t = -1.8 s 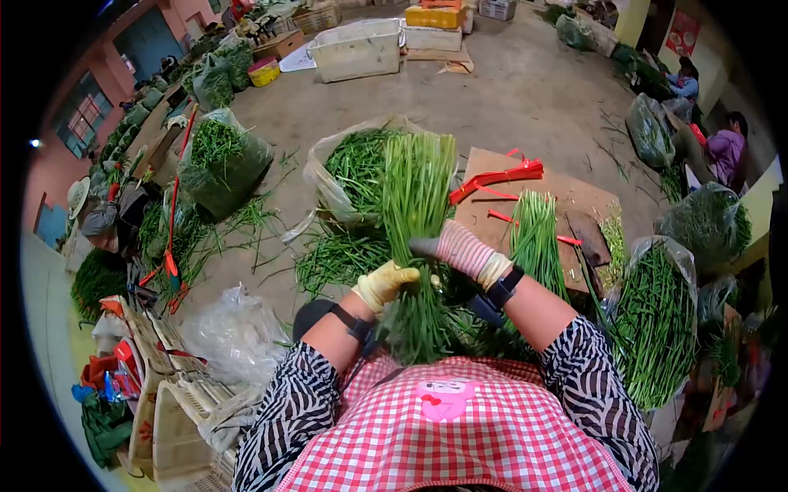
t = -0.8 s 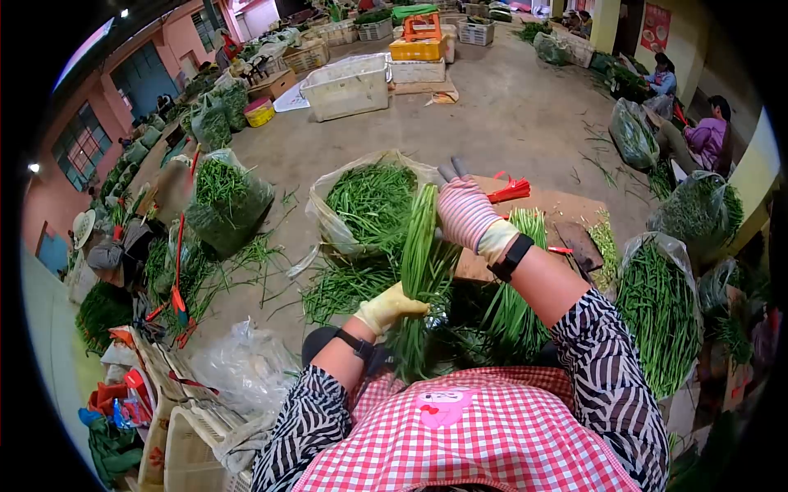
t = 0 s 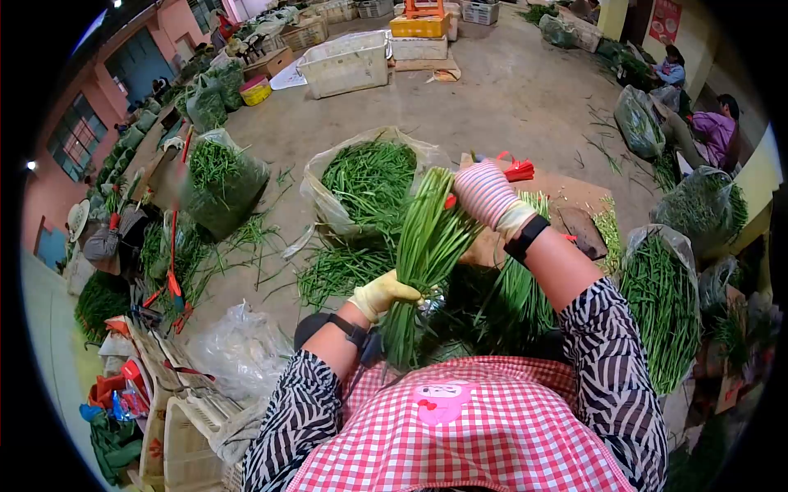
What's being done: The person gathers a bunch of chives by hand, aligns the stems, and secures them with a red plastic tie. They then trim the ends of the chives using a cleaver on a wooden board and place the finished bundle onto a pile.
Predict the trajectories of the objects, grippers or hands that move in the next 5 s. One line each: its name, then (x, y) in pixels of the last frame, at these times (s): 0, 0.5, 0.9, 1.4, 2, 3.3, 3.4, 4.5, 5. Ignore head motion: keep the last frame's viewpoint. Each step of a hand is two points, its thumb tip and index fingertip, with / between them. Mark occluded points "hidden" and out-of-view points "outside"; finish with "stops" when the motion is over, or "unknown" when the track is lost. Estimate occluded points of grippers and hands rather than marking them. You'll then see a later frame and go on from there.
bunch of green chives: (419, 264) (389, 244) (409, 250) (413, 257) (410, 257) (421, 258) (419, 258) (449, 242) (426, 255)
left hand: (420, 297)/(435, 283) (402, 270)/(408, 256) (421, 279)/(426, 258) (425, 282)/(432, 262) (421, 278)/(428, 264) (426, 287)/(434, 268) (425, 286)/(431, 267) (424, 247)/(427, 224) (439, 295)/(446, 279)
right hand: (463, 187)/(466, 186) (484, 239)/(483, 222) (435, 209)/(444, 180) (442, 211)/(444, 218) (495, 231)/(491, 219) (455, 202)/(459, 193) (460, 194)/(466, 191) (446, 218)/(439, 222) (448, 196)/(466, 150)

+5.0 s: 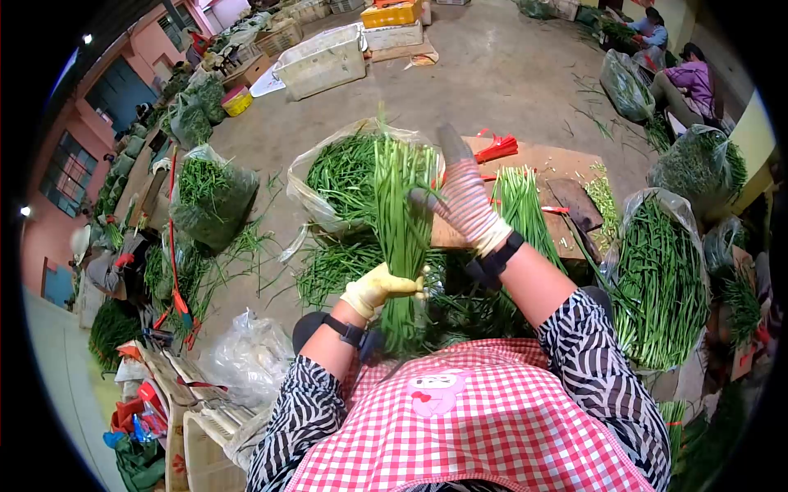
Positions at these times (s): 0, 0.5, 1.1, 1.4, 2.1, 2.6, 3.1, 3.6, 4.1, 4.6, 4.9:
bunch of green chives: (404, 246) (382, 243) (395, 242) (395, 240) (400, 246) (389, 245) (394, 244) (403, 248) (396, 244) stops
left hand: (420, 286)/(427, 269) (395, 276)/(405, 252) (405, 281)/(414, 271) (404, 277)/(413, 267) (406, 283)/(418, 271) (398, 278)/(407, 268) (401, 283)/(411, 272) (405, 290)/(414, 281) (403, 283)/(413, 272) (412, 273)/(418, 255) (410, 277)/(418, 261)
right hand: (413, 185)/(426, 135) (490, 125)/(488, 120) (459, 151)/(461, 139) (454, 189)/(459, 173) (440, 198)/(435, 191) (518, 158)/(513, 152) (463, 148)/(461, 153) (454, 201)/(451, 194) (480, 148)/(483, 141) (416, 222)/(423, 208) (456, 181)/(444, 179)

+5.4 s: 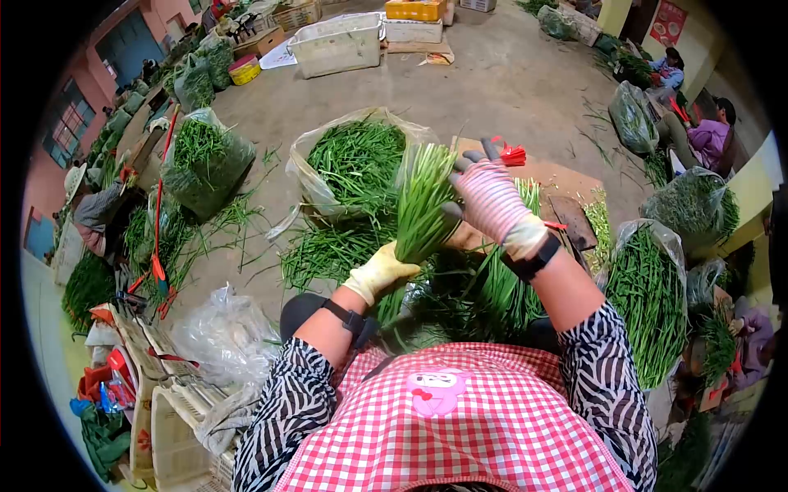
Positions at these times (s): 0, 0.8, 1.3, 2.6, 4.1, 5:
right hand: (453, 198)/(453, 178) (451, 201)/(448, 192) (488, 206)/(482, 197) (464, 175)/(470, 161) (490, 174)/(489, 175) (456, 167)/(451, 160)

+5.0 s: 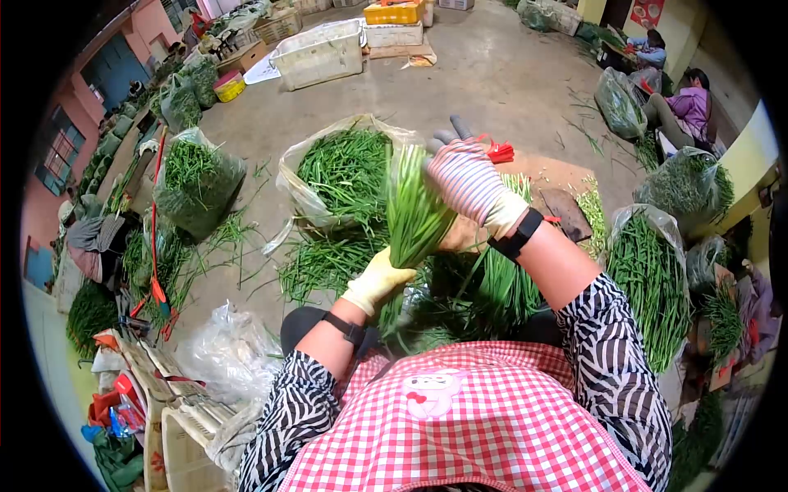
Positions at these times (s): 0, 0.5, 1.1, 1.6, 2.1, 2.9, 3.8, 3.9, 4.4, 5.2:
bunch of green chives: (409, 244) (404, 236) (396, 231) (407, 235) (404, 227) (409, 229) (397, 222) (389, 215) (312, 190) (305, 193)
left hand: (417, 273)/(421, 254) (412, 261)/(413, 244) (405, 258)/(407, 240) (414, 266)/(416, 248) (411, 256)/(411, 235) (403, 251)/(400, 231) (375, 247)/(376, 209) (361, 240)/(364, 202) (300, 193)/(322, 154) (270, 201)/(287, 166)
right hand: (440, 169)/(435, 162) (422, 194)/(428, 178) (466, 182)/(449, 166) (433, 179)/(439, 170) (436, 155)/(440, 143) (462, 143)/(465, 143) (486, 150)/(488, 149) (528, 124)/(532, 121) (448, 230)/(448, 217) (497, 257)/(490, 247)

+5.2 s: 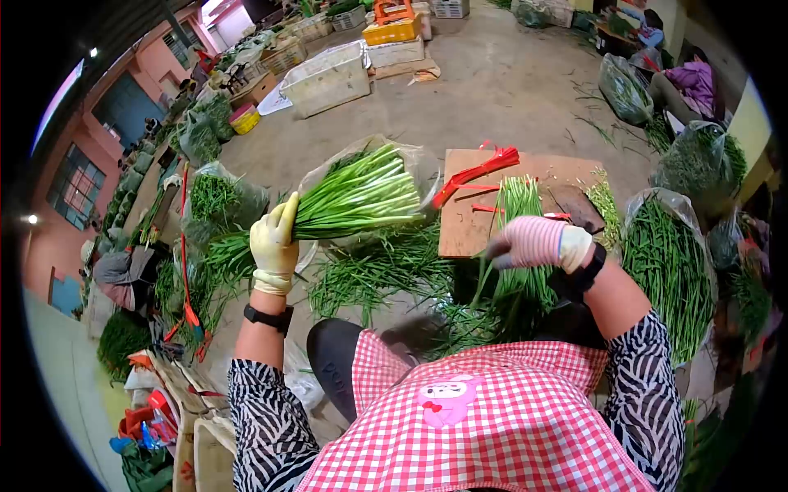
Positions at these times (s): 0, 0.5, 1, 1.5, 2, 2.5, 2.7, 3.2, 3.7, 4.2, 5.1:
bunch of green chives: (315, 215) (341, 195) (354, 196) (405, 213) (414, 234) (408, 231) (401, 230) (401, 220) (462, 218) (464, 232) (459, 235)
left hand: (285, 225)/(296, 193) (334, 220)/(334, 197) (364, 228)/(365, 211) (408, 250)/(411, 226) (416, 270)/(423, 249) (410, 267)/(419, 249) (404, 263)/(412, 244) (411, 250)/(416, 232) (473, 246)/(443, 195) (404, 165)/(405, 165) (390, 167)/(403, 163)
right hand: (497, 258)/(492, 249) (440, 168)/(440, 148) (485, 239)/(476, 217) (448, 137)/(460, 133) (447, 174)/(438, 150) (437, 151)/(435, 141) (474, 123)/(472, 112) (458, 244)/(455, 223) (449, 193)/(444, 195) (455, 216)/(441, 210) (442, 237)/(438, 231)

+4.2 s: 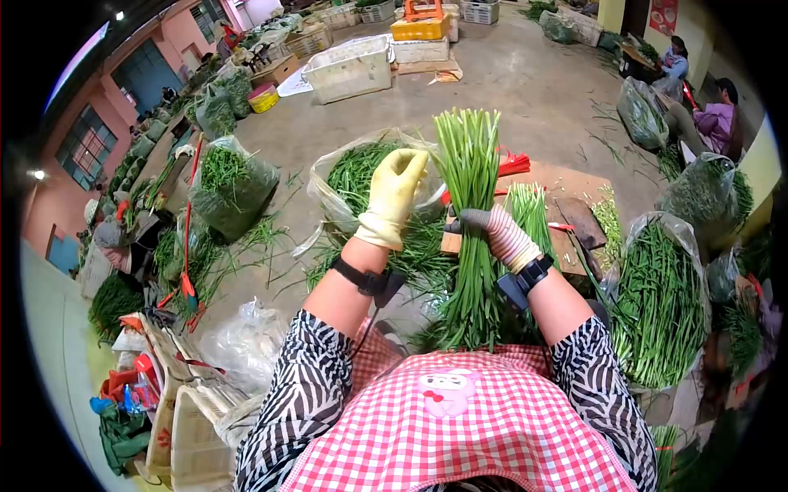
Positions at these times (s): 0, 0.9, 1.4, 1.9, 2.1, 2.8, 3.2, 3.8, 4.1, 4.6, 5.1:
bunch of green chives: (473, 226) (467, 229) (437, 221) (390, 196) (332, 180) (334, 171) (358, 182) (369, 187) (374, 193) (360, 199) (468, 255)
left hand: (424, 155)/(424, 155) (410, 155)/(421, 154) (420, 159)/(422, 149) (330, 130)/(336, 129) (275, 119)/(282, 119) (248, 109)/(255, 107) (292, 113)/(299, 113) (297, 111)/(305, 111) (296, 117)/(302, 117) (284, 116)/(296, 115) (496, 218)/(501, 203)
right hand: (466, 210)/(452, 203) (451, 229)/(447, 224) (446, 240)/(453, 194) (466, 274)/(463, 248) (483, 263)/(478, 245) (471, 217)/(461, 216) (397, 191)/(393, 193) (418, 191)/(410, 184) (431, 195)/(431, 190) (471, 306)/(462, 298) (501, 153)/(489, 137)

